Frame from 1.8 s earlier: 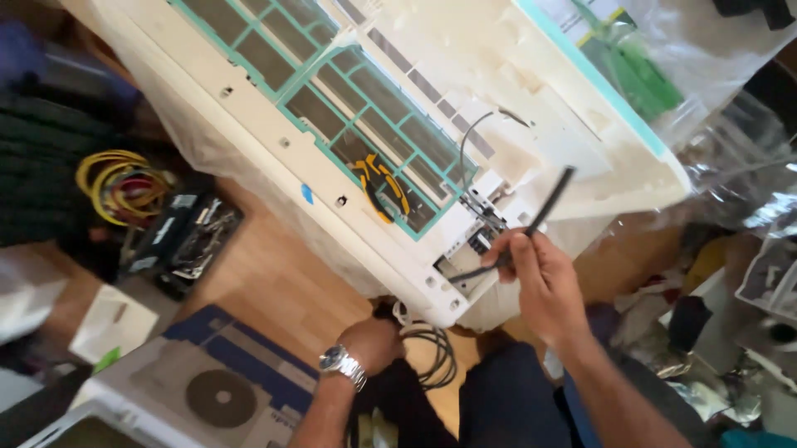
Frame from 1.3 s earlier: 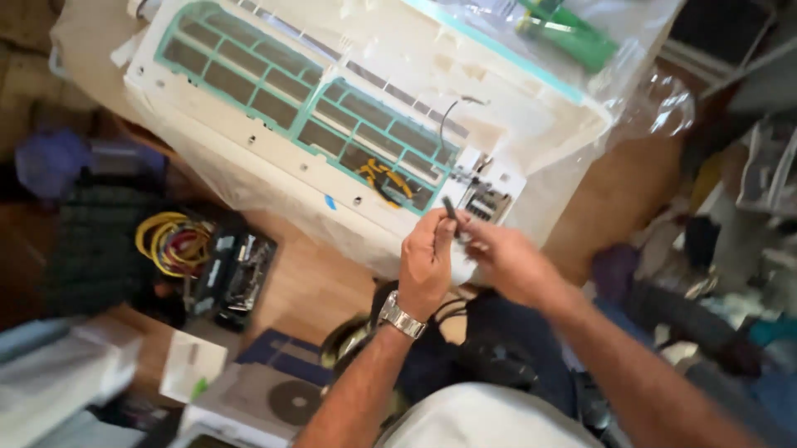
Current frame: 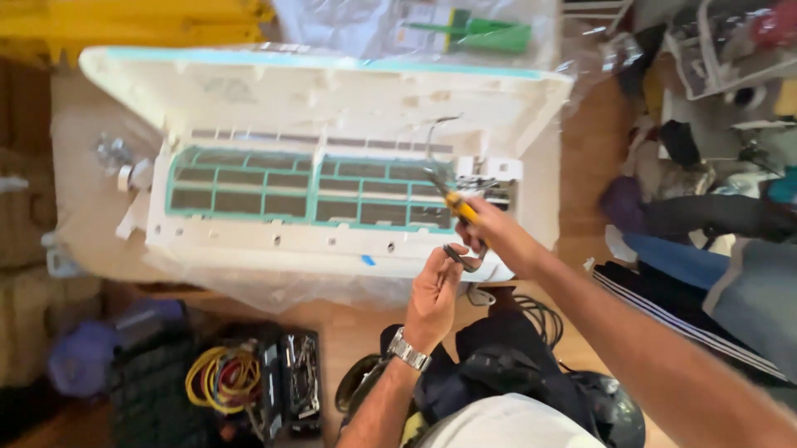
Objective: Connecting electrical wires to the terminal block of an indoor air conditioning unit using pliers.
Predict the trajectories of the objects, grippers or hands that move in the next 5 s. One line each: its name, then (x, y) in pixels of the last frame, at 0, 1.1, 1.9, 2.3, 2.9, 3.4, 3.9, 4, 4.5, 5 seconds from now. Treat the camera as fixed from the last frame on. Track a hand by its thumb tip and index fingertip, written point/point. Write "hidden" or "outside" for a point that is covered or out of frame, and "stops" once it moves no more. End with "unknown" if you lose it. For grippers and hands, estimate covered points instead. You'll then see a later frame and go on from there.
yellow-handled pliers: (456, 202) (646, 299) (647, 314) (631, 291) (633, 285) (625, 276) (619, 265) (619, 263) (602, 276) (608, 295)
black electrical cable: (456, 256) (601, 240) (596, 232) (600, 234) (587, 242) (577, 239) (581, 228) (581, 227) (576, 232) (579, 240)
left hand: (458, 262)/(467, 255) (630, 252)/(583, 231) (625, 248)/(608, 239) (634, 245)/(613, 239) (619, 258)/(605, 249) (609, 252)/(594, 245) (615, 238)/(598, 233) (615, 235)/(595, 231) (613, 242)/(592, 239) (610, 255)/(594, 250)
right hand: (468, 230)/(453, 216) (689, 329)/(682, 281) (649, 323)/(653, 320) (655, 309)/(670, 295) (672, 306)/(680, 264) (658, 289)/(677, 254) (656, 262)/(669, 244) (658, 259)/(665, 251) (628, 293)/(638, 287) (618, 310)/(627, 303)

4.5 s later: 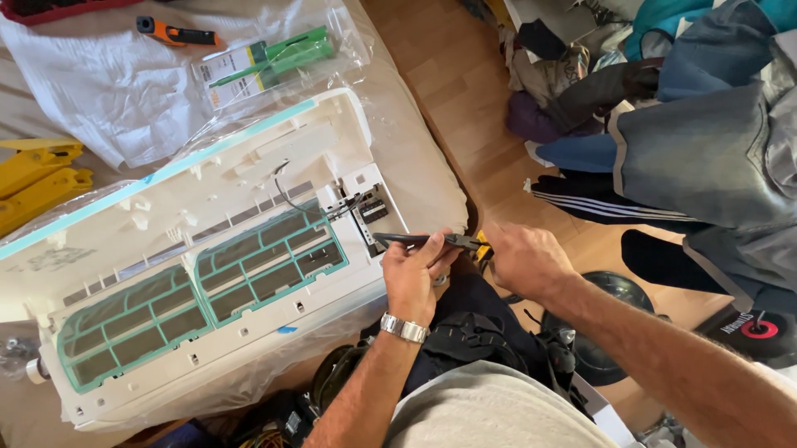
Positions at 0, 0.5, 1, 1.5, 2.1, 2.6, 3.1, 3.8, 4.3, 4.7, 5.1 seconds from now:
yellow-handled pliers: (478, 245) (488, 262) (499, 271) (497, 257) (491, 258) (483, 251) (478, 248) (475, 247) (490, 259) (486, 250) (482, 253)
left hand: (444, 233)/(430, 235) (447, 246)/(437, 245) (453, 249)/(457, 249) (440, 242)/(461, 243) (443, 245)/(457, 247) (435, 239)/(449, 241) (430, 238)/(446, 241) (426, 236)/(444, 235) (438, 241)/(452, 248) stops
right hand: (493, 260)/(498, 251) (487, 285)/(494, 272) (482, 282)/(480, 255) (516, 261)/(511, 225) (498, 247)/(512, 240) (493, 240)/(495, 222) (496, 244)/(501, 232) (497, 244)/(495, 247) (497, 273)/(487, 253) (512, 260)/(496, 217) (497, 270)/(486, 238)

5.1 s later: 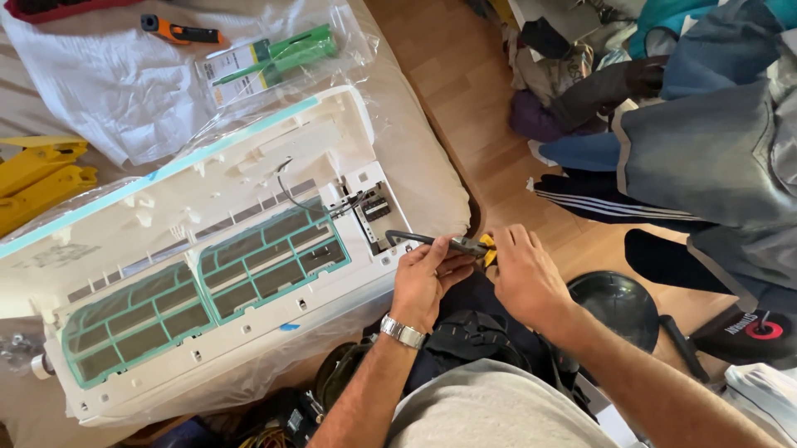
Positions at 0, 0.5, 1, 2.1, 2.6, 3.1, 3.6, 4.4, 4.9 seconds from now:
yellow-handled pliers: (484, 250) (489, 253) (482, 251) (469, 243) (464, 242) (482, 257) (498, 253) (501, 230) (486, 237)
black electrical cable: (418, 238) (422, 245) (420, 243) (415, 237) (406, 234) (415, 243) (434, 243) (458, 227) (449, 237)
left hand: (446, 237)/(456, 246) (449, 242)/(461, 243) (445, 240)/(453, 240) (443, 241)/(443, 232) (420, 225)/(436, 232) (434, 241)/(448, 245) (439, 239)/(452, 244) (456, 221)/(460, 225) (457, 235)/(446, 228)
right hand: (500, 267)/(489, 235) (507, 247)/(505, 225) (493, 240)/(499, 233) (483, 234)/(487, 236) (479, 238)/(480, 238) (478, 273)/(473, 261) (460, 265)/(465, 259) (461, 234)/(468, 230) (463, 242)/(459, 247)

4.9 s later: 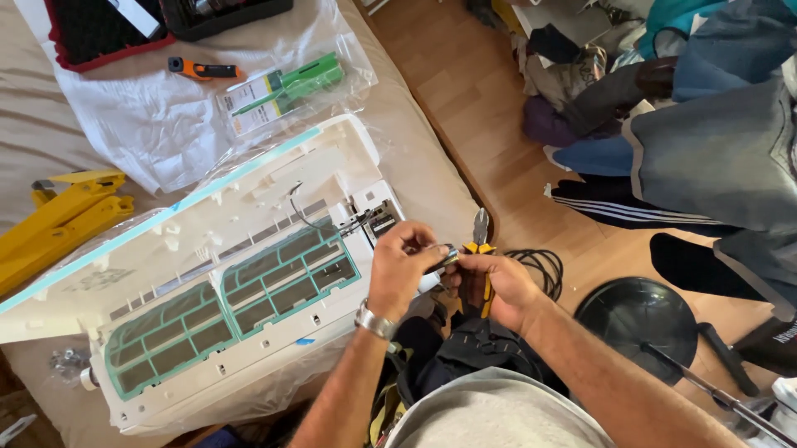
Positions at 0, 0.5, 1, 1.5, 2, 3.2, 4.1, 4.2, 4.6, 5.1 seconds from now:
yellow-handled pliers: (478, 254) (455, 263) (428, 270) (388, 263) (381, 282) (481, 227) (497, 272) (487, 270) (477, 257) (475, 254)
black electrical cable: (442, 255) (421, 276) (401, 278) (369, 249) (366, 256) (440, 246) (486, 223) (483, 224) (480, 224) (470, 224)
left hand: (448, 254)/(437, 247) (426, 277)/(425, 265) (408, 277)/(410, 275) (367, 235)/(383, 245) (337, 225)/(359, 231) (359, 284)/(363, 286) (464, 235)/(464, 252) (463, 238)/(464, 252) (457, 242)/(460, 256) (450, 249)/(447, 246)
right hand: (456, 260)/(454, 264) (436, 267)/(427, 272) (407, 295)/(412, 300) (386, 279)/(395, 278) (375, 300)/(385, 299) (470, 248)/(487, 258) (474, 282)/(487, 272) (461, 278)/(473, 261) (472, 271)/(487, 240) (470, 266)/(479, 246)

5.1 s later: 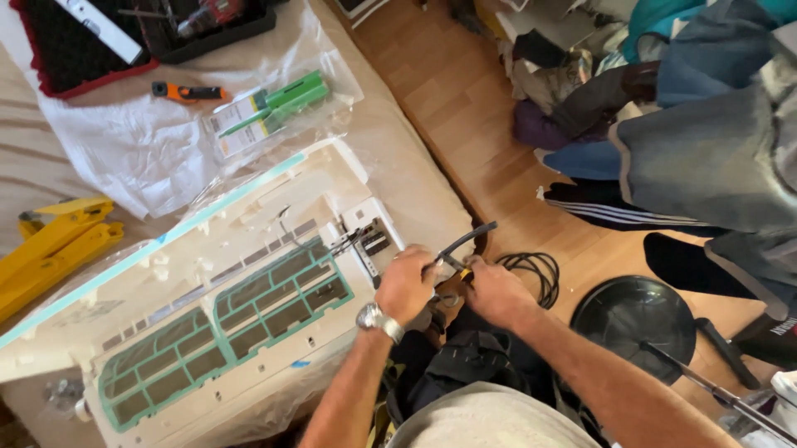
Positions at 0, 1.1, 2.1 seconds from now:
yellow-handled pliers: (464, 271) (449, 292) (450, 288)
black electrical cable: (457, 243) (419, 254) (418, 256)
left hand: (439, 269)/(435, 266) (410, 289)/(431, 261) (412, 278)/(420, 243)
right hand: (460, 284)/(468, 262) (445, 306)/(445, 303) (443, 300)/(456, 292)

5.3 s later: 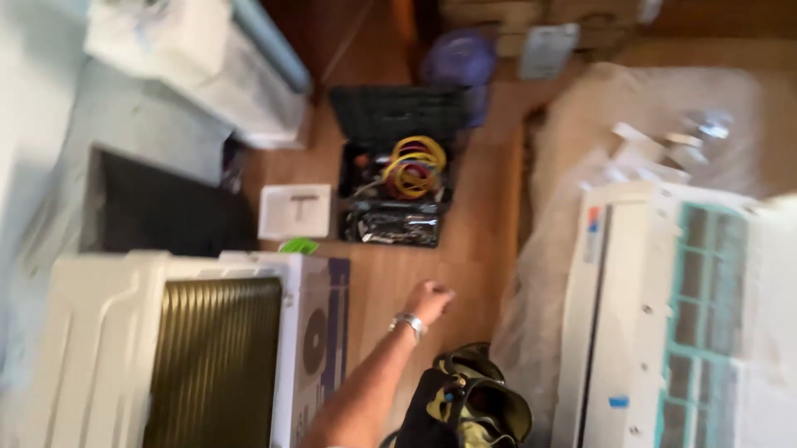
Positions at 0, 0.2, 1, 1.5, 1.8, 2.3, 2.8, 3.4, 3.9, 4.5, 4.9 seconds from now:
left hand: (451, 293)/(448, 293) (502, 327)/(499, 321) outside outside outside outside outside outside outside outside outside

